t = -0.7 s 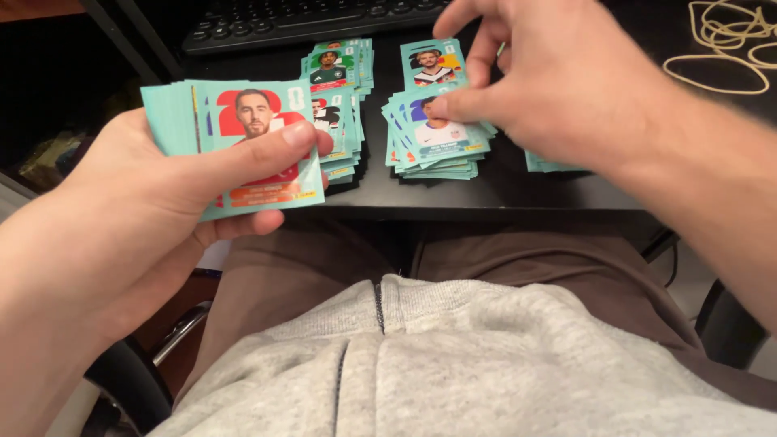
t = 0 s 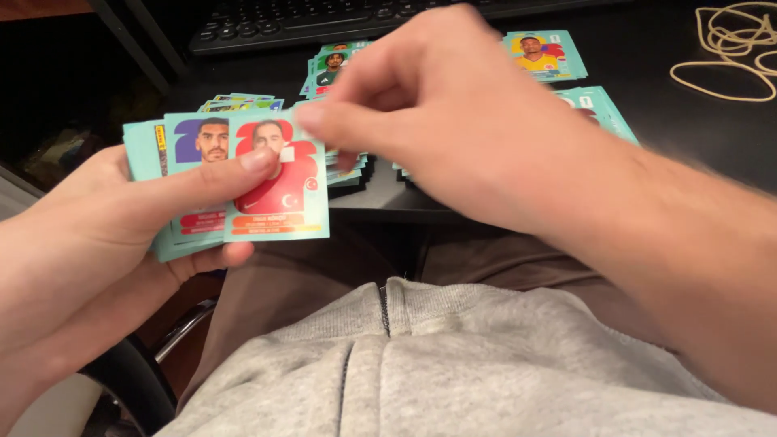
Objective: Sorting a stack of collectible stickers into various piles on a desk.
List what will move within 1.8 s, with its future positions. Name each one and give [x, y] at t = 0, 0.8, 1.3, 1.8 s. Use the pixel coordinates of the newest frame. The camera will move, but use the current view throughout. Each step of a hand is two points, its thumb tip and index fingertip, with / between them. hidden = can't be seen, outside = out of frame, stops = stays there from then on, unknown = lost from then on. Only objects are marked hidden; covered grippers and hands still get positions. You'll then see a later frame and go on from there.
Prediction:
stack of teal stickers: [188, 182] [202, 192] [220, 194] [186, 173]
white-shirt player sticker: [453, 86] [465, 18] [448, 132] [440, 138]
red-shirt Turkey player sticker: [278, 175] [284, 184] [305, 182] [305, 78]
left hand: [253, 161]/[288, 171] [265, 164]/[296, 183] [272, 163]/[307, 188] [217, 149]/[248, 160]
right hand: [316, 122]/[319, 152] [456, 95]/[469, 95] [423, 151]/[439, 143] [316, 75]/[320, 46]

